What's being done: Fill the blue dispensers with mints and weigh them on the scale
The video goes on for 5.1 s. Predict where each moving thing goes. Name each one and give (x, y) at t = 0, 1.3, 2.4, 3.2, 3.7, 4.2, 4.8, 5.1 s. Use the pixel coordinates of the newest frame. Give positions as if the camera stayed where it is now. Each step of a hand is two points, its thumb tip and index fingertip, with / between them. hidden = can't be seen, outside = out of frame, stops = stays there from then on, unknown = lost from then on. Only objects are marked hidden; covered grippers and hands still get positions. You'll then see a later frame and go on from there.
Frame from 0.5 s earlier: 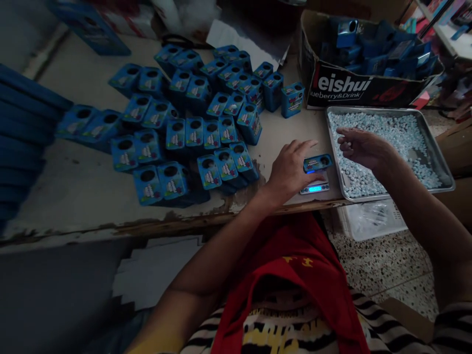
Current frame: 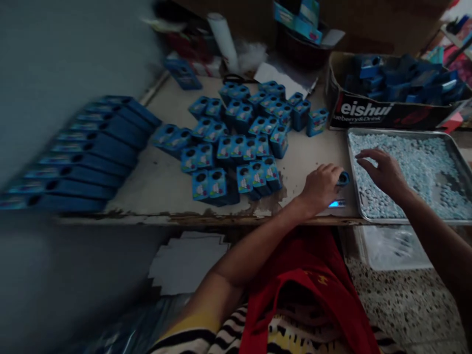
blue mint dispenser: hidden (343, 172) (330, 181) (330, 181) (341, 167) (345, 174) (336, 171) (333, 171)
small white mints: hidden hidden hidden hidden hidden (359, 171) (354, 163) (351, 158)
right hand: (357, 159)/(354, 158) (346, 171)/(348, 176) (360, 180)/(361, 181) (368, 177)/(373, 178) (368, 164)/(358, 174) (356, 168)/(355, 169) (347, 162)/(345, 159) (343, 160)/(342, 156)

